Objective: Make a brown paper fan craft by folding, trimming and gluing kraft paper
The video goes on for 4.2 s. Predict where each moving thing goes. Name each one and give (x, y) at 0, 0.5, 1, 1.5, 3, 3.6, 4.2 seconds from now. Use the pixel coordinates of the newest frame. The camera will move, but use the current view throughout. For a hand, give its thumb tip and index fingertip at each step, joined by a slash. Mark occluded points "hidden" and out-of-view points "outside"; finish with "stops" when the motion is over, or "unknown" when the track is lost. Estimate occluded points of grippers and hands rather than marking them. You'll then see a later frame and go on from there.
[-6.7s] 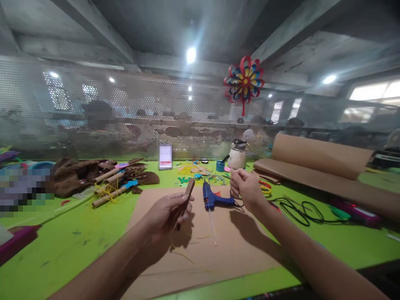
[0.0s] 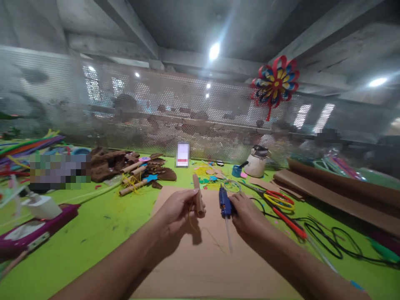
folded brown paper fan: (198, 196) (199, 198) (202, 201) (205, 205) (208, 209) stops
blue hot glue gun: (226, 203) (246, 180) (238, 202) (237, 204) (239, 212) (238, 215) (240, 208)
left hand: (201, 192)/(202, 200) (201, 198)/(203, 206) (204, 199)/(208, 206) (207, 201)/(211, 210) (212, 209)/(214, 217) stops
right hand: (236, 214)/(228, 206) (248, 189)/(242, 195) (242, 209)/(239, 221) (240, 212)/(238, 222) (245, 219)/(247, 234) (243, 220)/(248, 238) (244, 215)/(251, 233)

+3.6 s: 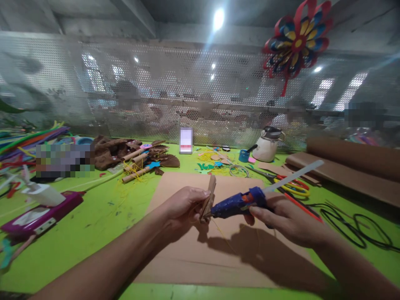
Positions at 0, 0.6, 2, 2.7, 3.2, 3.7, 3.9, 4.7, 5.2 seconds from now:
folded brown paper fan: (208, 197) (208, 199) (209, 198) (208, 198) (206, 193) (209, 194) (209, 193) (204, 182) (204, 186)
blue hot glue gun: (241, 203) (242, 196) (237, 203) (243, 191) (242, 196) (240, 179) (232, 187) stops
left hand: (213, 195)/(213, 206) (214, 197)/(214, 206) (213, 196)/(214, 207) (212, 195)/(212, 204) (211, 191)/(209, 199) (211, 193)/(210, 200) (212, 191)/(209, 200) (210, 186)/(209, 193) (208, 185)/(205, 194)
right hand: (247, 209)/(252, 227) (248, 204)/(255, 222) (245, 207)/(251, 226) (247, 195)/(251, 215) (251, 197)/(249, 219) (239, 186)/(235, 183) (241, 192)/(235, 184) (206, 199)/(210, 205) (207, 205)/(209, 210)

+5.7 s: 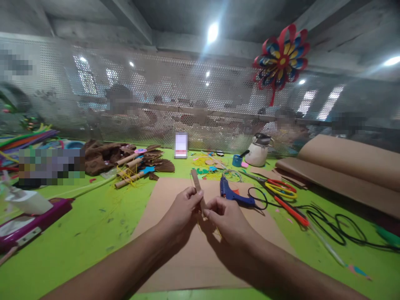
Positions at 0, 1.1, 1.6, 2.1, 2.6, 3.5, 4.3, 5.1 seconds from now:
folded brown paper fan: (199, 192) (200, 197) (197, 193) (196, 200) (193, 193) (198, 194) stops
left hand: (207, 192)/(203, 197) (205, 190)/(199, 201) (203, 190)/(198, 197) (201, 191)/(196, 201) (198, 186)/(195, 196) (202, 187)/(199, 196) (203, 191)/(197, 201) (200, 185)/(197, 194)
right hand: (204, 213)/(204, 215) (198, 209)/(205, 218) (195, 207)/(200, 216) (192, 216)/(199, 224) (195, 218)/(197, 223) (199, 215)/(205, 222) (197, 212)/(204, 223) (198, 217)/(206, 222)

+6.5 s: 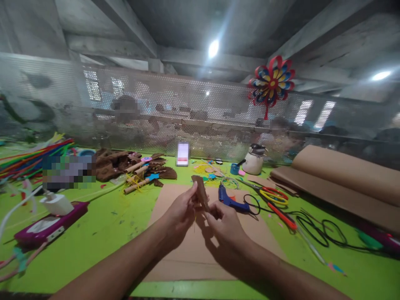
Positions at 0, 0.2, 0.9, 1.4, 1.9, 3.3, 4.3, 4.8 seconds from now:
folded brown paper fan: (201, 193) (205, 189) (201, 191) (211, 204) (216, 212) (209, 210) (209, 198) (212, 199)
left hand: (199, 185)/(205, 193) (208, 196)/(212, 198) (203, 191)/(206, 198) (211, 204)/(218, 211) (213, 213)/(220, 225) (218, 211)/(217, 218) (206, 206)/(209, 210) (211, 204)/(208, 212)
right hand: (204, 214)/(204, 217) (207, 207)/(207, 213) (231, 184)/(228, 184) (222, 189)/(219, 186) (228, 205)/(218, 181) (218, 202)/(214, 193) (226, 195)/(225, 202) (241, 179)/(240, 189)

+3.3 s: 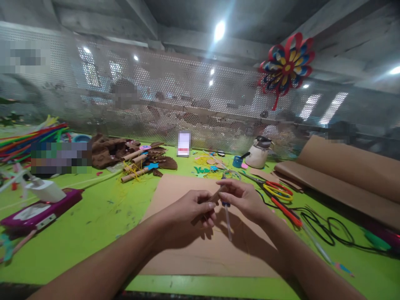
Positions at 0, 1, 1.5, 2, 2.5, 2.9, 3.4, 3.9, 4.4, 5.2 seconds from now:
folded brown paper fan: (211, 203) (211, 190) (214, 192) (219, 198) (216, 196) (217, 192) (226, 194) (234, 196) (236, 202) (219, 180)
left hand: (221, 205)/(219, 212) (207, 199)/(210, 203) (212, 197)/(209, 206) (218, 203)/(215, 211) (217, 201)/(216, 207) (210, 198)/(208, 206) (214, 201)/(207, 212) (219, 204)/(213, 216) (222, 207)/(215, 222) (217, 191)/(212, 200)
right hand: (221, 196)/(216, 186) (230, 188)/(227, 196) (249, 172)/(246, 182) (247, 169)/(250, 178) (222, 197)/(221, 196) (235, 185)/(233, 190) (266, 160)/(263, 169) (271, 154)/(270, 163) (275, 157)/(276, 166) (315, 168)/(313, 174)

